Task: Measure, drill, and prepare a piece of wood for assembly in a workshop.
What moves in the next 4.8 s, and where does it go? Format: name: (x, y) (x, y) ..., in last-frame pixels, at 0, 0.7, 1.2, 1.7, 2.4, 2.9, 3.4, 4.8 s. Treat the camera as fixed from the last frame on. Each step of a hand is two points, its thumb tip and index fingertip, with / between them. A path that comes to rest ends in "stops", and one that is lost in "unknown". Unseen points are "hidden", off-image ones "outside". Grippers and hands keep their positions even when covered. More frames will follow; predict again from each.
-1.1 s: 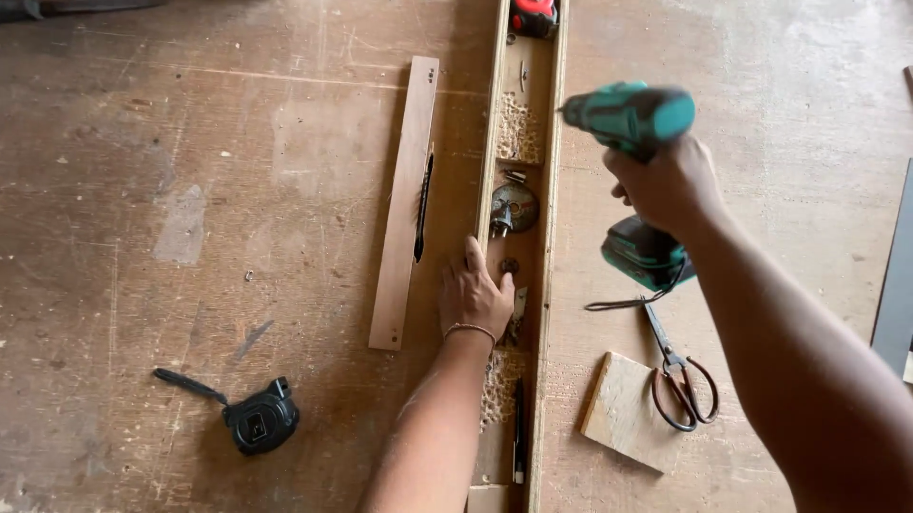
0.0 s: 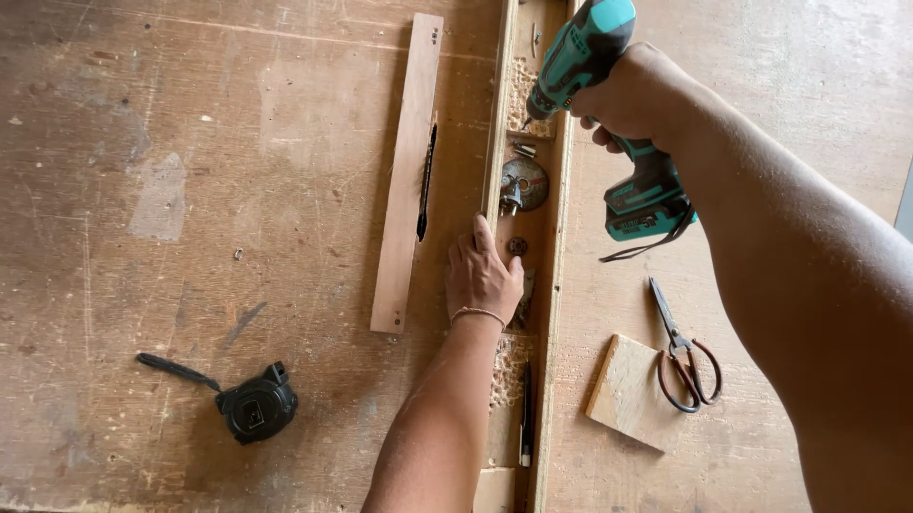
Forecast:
teal and black cordless drill: (616, 114) (608, 115) (610, 122) (656, 291) (633, 418) (627, 410) (630, 410) (593, 397)
left hand: (517, 258)/(474, 212) (517, 260)/(474, 213) (517, 260)/(475, 212) (494, 282)/(470, 224) (498, 344)/(506, 333) (496, 342)/(507, 334) (498, 343)/(506, 336) (511, 354)/(500, 290)
right hand: (574, 110)/(584, 112) (568, 113)/(579, 116) (574, 123)/(584, 126) (608, 290)/(611, 265) (585, 409)/(597, 394) (586, 406)/(599, 391) (585, 407)/(601, 388) (562, 393)/(563, 383)

